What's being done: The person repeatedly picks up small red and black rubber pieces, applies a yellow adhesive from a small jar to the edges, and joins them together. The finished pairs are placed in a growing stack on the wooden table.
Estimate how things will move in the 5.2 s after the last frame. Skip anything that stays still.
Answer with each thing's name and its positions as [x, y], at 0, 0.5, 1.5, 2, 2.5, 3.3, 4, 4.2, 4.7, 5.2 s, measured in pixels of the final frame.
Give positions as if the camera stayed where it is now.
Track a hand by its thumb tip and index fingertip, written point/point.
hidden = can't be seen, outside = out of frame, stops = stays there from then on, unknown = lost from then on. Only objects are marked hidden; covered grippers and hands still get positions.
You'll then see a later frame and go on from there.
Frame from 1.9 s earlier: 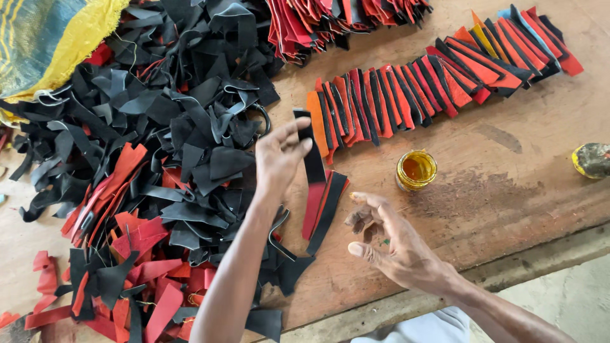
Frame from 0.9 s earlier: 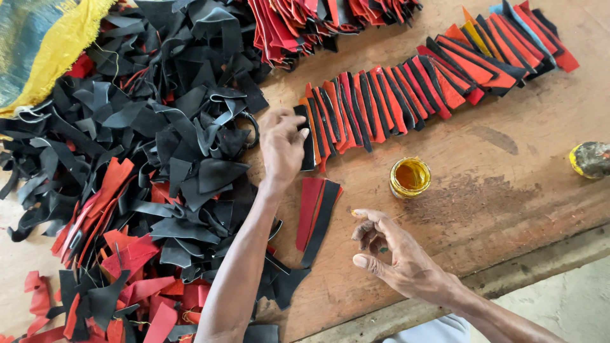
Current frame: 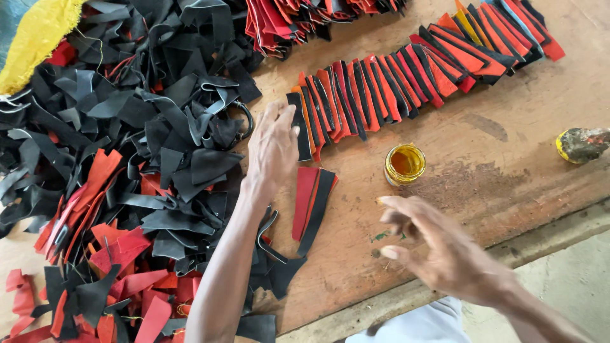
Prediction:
tapered orange-red rubber strip: [313, 195] [313, 195] [313, 195] [313, 195] [313, 195] [332, 196] [303, 209] [309, 217] [310, 220] [312, 224]
narrow black rubber strip: [316, 211] [327, 200] [313, 216] [312, 207] [316, 200] [305, 177] [302, 171] stops
dark red rubber strip: [303, 200] [303, 200] [303, 200] [303, 200] [303, 200] [314, 180] hidden hidden hidden hidden
left hand: [293, 132]/[295, 111] [327, 217]/[316, 208] [317, 216]/[316, 194] [314, 217]/[311, 180] [310, 208]/[313, 184] [317, 211]/[320, 203] [306, 203]/[302, 186] [307, 212]/[303, 181] [317, 218]/[314, 190] [312, 228]/[305, 179]
right hand: [388, 253]/[381, 200] [425, 207]/[410, 166] [495, 185]/[536, 143] [397, 219]/[412, 163] [400, 220]/[413, 162] [398, 225]/[407, 167] [373, 238]/[371, 183] [352, 244]/[349, 180] [361, 255]/[368, 188] [362, 257]/[357, 187]

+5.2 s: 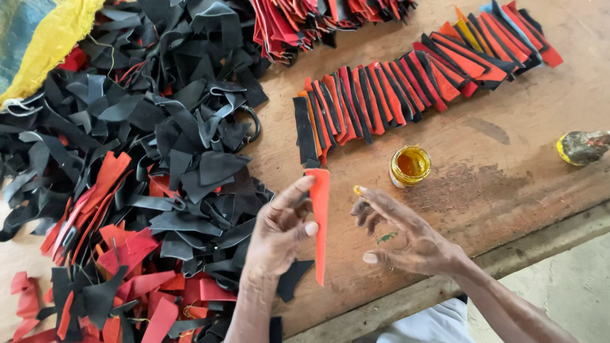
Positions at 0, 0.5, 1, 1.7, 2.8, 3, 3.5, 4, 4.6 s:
tapered orange-red rubber strip: [320, 217] [330, 223] [319, 207] [310, 199] [326, 220] [306, 200] [295, 153] [296, 127] [302, 128]
narrow black rubber strip: [311, 166] [311, 166] [311, 166] [311, 166] [311, 166] [311, 166] [311, 166] [311, 166] [335, 165]
left hand: [315, 229]/[308, 181] [324, 240]/[322, 188] [321, 238]/[308, 174] [318, 235]/[294, 163] [324, 261]/[317, 177] [313, 236]/[285, 166] [281, 146]/[282, 127] [296, 123]/[295, 100] [305, 186]/[295, 177]
right hand: [365, 258]/[359, 188] [356, 257]/[351, 185] [348, 264]/[329, 221] [352, 256]/[330, 229] [349, 214]/[333, 184] [360, 211]/[362, 164] [404, 213]/[422, 162] [421, 208]/[441, 153] [429, 202]/[414, 163]

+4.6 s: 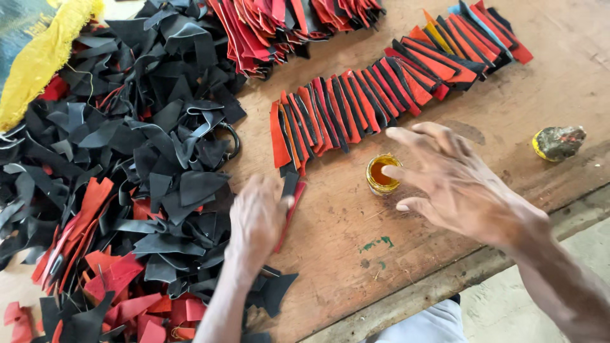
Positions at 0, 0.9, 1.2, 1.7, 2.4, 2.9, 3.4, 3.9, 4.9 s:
narrow black rubber strip: [288, 191] [292, 227] [296, 242] [297, 242] [277, 227] [273, 224] [284, 238] [299, 240] [305, 242]
left hand: [288, 200]/[277, 192] [301, 233]/[295, 199] [299, 251]/[303, 209] [299, 251]/[303, 206] [288, 231]/[281, 189] [283, 226]/[275, 187] [292, 242]/[292, 198] [301, 252]/[304, 209] [308, 248]/[313, 208]
right hand: [409, 211]/[393, 172] [370, 258]/[370, 209] [334, 263]/[329, 186] [330, 271]/[317, 201] [327, 273]/[304, 236] [327, 290]/[292, 284] [334, 222]/[302, 215] [380, 211]/[366, 172] [367, 251]/[362, 197]

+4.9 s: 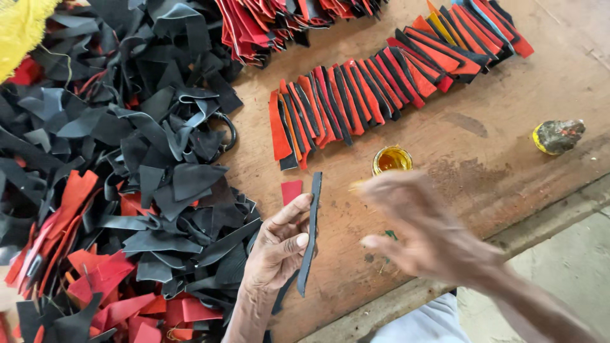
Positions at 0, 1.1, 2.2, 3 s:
narrow black rubber strip: [311, 233] [295, 216] [303, 231] [266, 152]
left hand: [306, 240]/[310, 198] [293, 232]/[286, 179] [298, 259]/[297, 191] [266, 160]/[265, 144]
right hand: [369, 241]/[366, 186] [334, 278]/[301, 261] [346, 211]/[305, 200] [386, 197]/[386, 148]

